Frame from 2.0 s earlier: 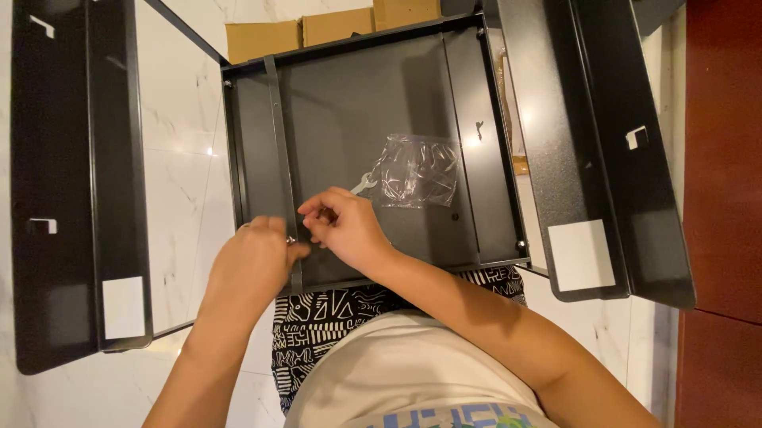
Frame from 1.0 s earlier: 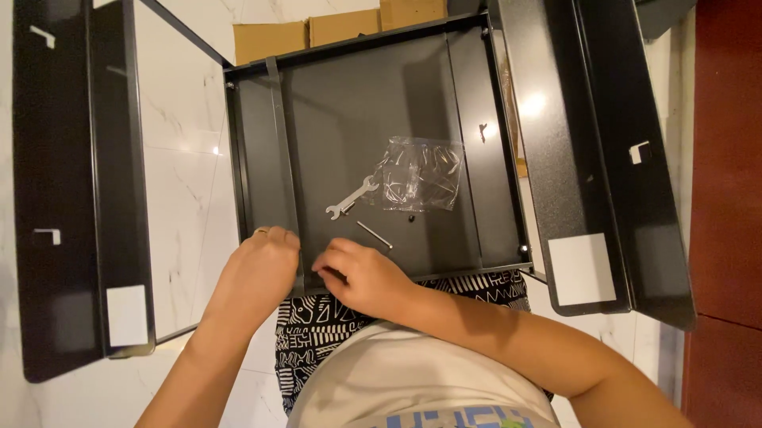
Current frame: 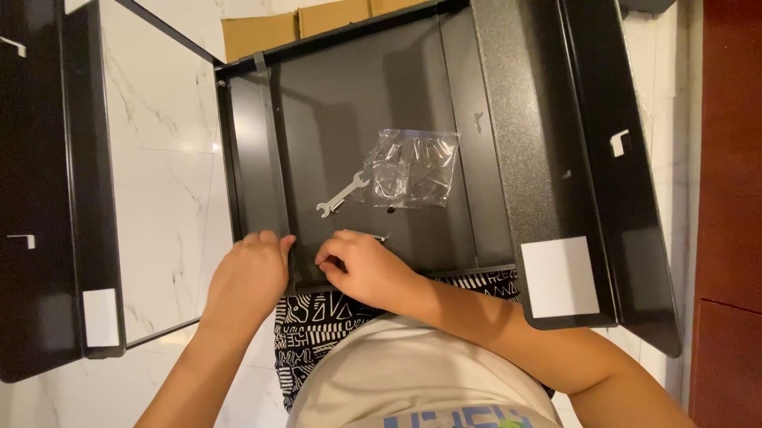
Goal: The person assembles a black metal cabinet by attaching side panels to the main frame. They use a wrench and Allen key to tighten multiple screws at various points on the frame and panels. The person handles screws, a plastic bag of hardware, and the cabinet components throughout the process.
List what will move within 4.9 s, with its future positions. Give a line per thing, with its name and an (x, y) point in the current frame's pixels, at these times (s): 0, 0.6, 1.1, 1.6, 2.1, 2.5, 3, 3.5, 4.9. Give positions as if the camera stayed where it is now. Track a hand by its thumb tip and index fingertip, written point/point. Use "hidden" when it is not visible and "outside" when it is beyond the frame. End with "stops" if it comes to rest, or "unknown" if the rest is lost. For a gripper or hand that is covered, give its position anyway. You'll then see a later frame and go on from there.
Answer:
black metal cabinet frame: (369, 155) (361, 166) (357, 173) (341, 192) (386, 169) (374, 174) (355, 171) stops
silver Allen key: (379, 237) (379, 237) (379, 237) (379, 237) (379, 237) (379, 237) (379, 237) (370, 242) (262, 246)
silver open-end wrench: (342, 195) (342, 195) (342, 195) (342, 195) (342, 195) (342, 195) (301, 243) (235, 268) (235, 268)
silver screw: (282, 244) (279, 246) (294, 242) (307, 239) (320, 235) (300, 244) (292, 248) (292, 248) (280, 251)
left hand: (290, 243)/(268, 258) (261, 254)/(263, 234) (274, 297)/(269, 296) (200, 327)/(184, 302) (277, 241)/(285, 224) (273, 236)/(280, 220) (232, 352)/(217, 361) (327, 299)/(321, 292) (265, 218)/(276, 225)
right hand: (325, 268)/(322, 262) (318, 267)/(312, 253) (309, 255)/(314, 244) (301, 247)/(328, 240) (335, 232)/(321, 244) (308, 250)/(318, 242) (359, 212)/(337, 198) (398, 246)/(400, 239) (262, 224)/(248, 215)

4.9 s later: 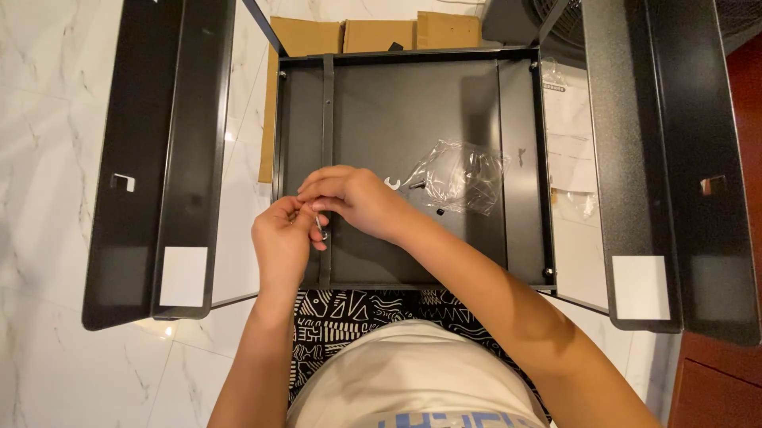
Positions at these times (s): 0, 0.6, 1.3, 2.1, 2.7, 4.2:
silver Allen key: (319, 225) (318, 225) (317, 226) (328, 215) (326, 216) (316, 242)
left hand: (312, 204)/(320, 213) (314, 199)/(318, 210) (310, 208)/(308, 209) (317, 228)/(315, 229) (316, 231)/(312, 236) (310, 269)/(312, 246)
right hand: (314, 207)/(302, 197) (319, 212)/(304, 199) (321, 211)/(307, 208) (339, 205)/(335, 205) (340, 212)/(336, 207) (342, 212)/(351, 207)

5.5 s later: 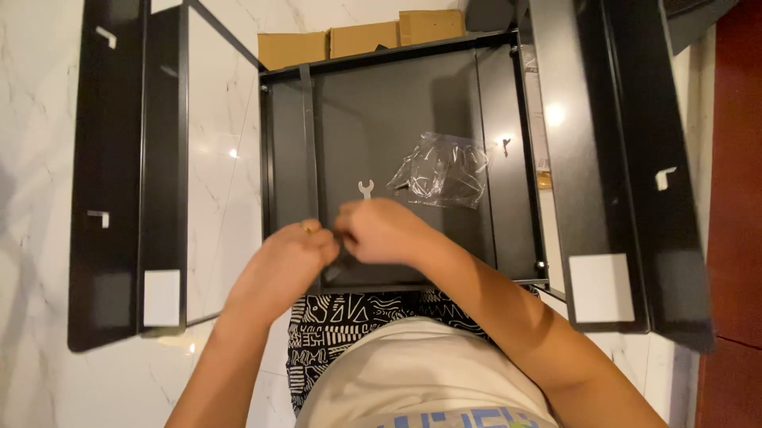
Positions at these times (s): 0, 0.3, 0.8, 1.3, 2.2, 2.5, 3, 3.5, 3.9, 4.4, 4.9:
black metal cabinet frame: (399, 169) (399, 169) (399, 169) (399, 169) (387, 175) (391, 178) (390, 179) (381, 179) (377, 180) (371, 182) (416, 177)
silver Allen key: hidden (319, 270) (324, 255) (330, 241) (264, 211) (275, 220) (253, 220) (268, 234) (270, 234) (244, 251) (300, 240)
silver open-end wrench: (366, 191) (366, 191) (366, 191) (366, 191) (366, 191) (366, 191) (366, 191) (366, 191) (366, 191) (366, 191) (420, 240)
silver screw: hidden (310, 246) hidden hidden (285, 242) (293, 246) (280, 245) (281, 248) (282, 249) (278, 249) (317, 254)
left hand: (311, 263)/(319, 259) (305, 253)/(285, 246) (303, 246)/(310, 245) (302, 254)/(309, 251) (282, 236)/(296, 231) (307, 218)/(289, 214) (279, 225)/(276, 217) (284, 230)/(291, 221) (286, 231)/(290, 228) (276, 229)/(243, 250) (308, 255)/(304, 229)
right hand: (349, 241)/(344, 237) (353, 244)/(345, 238) (354, 233)/(347, 226) (362, 206)/(352, 198) (342, 233)/(337, 228) (342, 231)/(337, 226) (352, 230)/(347, 227) (354, 231)/(346, 221) (352, 229)/(346, 222) (343, 228)/(341, 223) (382, 231)/(384, 224)

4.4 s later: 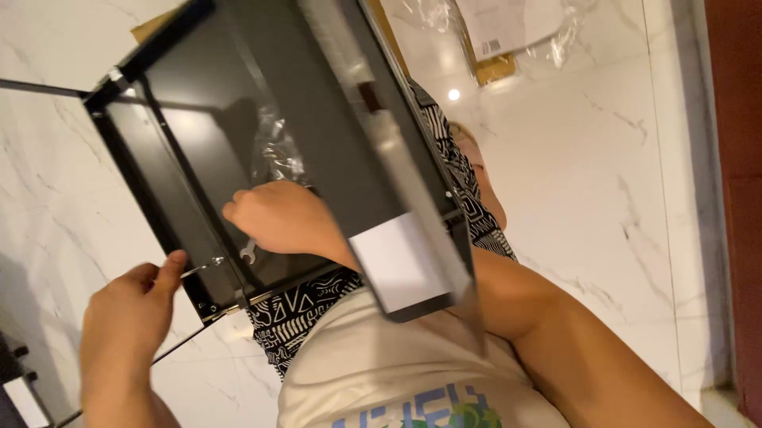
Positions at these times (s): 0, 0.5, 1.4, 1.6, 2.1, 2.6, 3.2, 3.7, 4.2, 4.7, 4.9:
black metal cabinet frame: (280, 149) (301, 134) (293, 148) stops
silver Allen key: (198, 269) (220, 251) (225, 269) (225, 269) (225, 269) (225, 269) (225, 269) (225, 269) (225, 269) (225, 269) (231, 260)
silver open-end wrench: (249, 251) (267, 239) hidden hidden hidden hidden (264, 242) stops
silver screw: (218, 260) (249, 255) stops
silver screw: hidden hidden hidden hidden (253, 223) (259, 237) (198, 165) (150, 108) (142, 115) (132, 123) (132, 123)
clear plastic hardware bag: (275, 149) (275, 149) (268, 181) (257, 188) (242, 174) (281, 158) stops
left hand: (181, 258)/(171, 284) (181, 294)/(164, 272) (291, 242)/(282, 213) (296, 229)/(296, 219) (270, 241)/(266, 217) (274, 224)/(269, 220) (124, 109)/(119, 102) (145, 110)/(142, 106) (149, 108)/(145, 104) (168, 236)/(145, 208) (186, 283)/(175, 255)
right hand: (251, 224)/(248, 219) (268, 224)/(270, 214) (311, 195)/(303, 182) (295, 191)/(290, 178) (275, 191)/(270, 183) (271, 277)/(243, 270) (231, 163)/(206, 119) (229, 161)/(206, 122) (229, 159)/(206, 123) (230, 159)/(204, 124) (234, 164)/(205, 128)

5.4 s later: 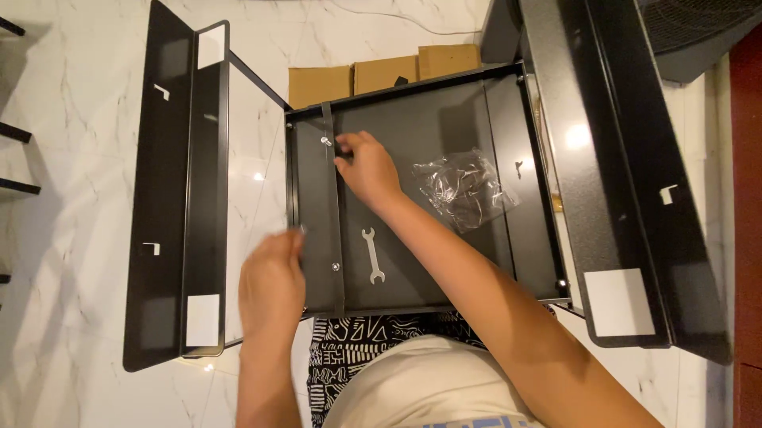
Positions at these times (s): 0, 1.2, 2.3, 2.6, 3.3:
silver Allen key: (301, 231) (318, 137) (336, 122) (341, 118) (338, 155)
left hand: (291, 243)/(297, 240) (312, 146)/(319, 135) (324, 129)/(312, 137) (326, 132)/(325, 131) (336, 135)/(314, 141)
right hand: (338, 162)/(340, 141) (342, 133)/(331, 119) (332, 143)/(330, 130) (340, 140)/(339, 123) (339, 164)/(351, 165)

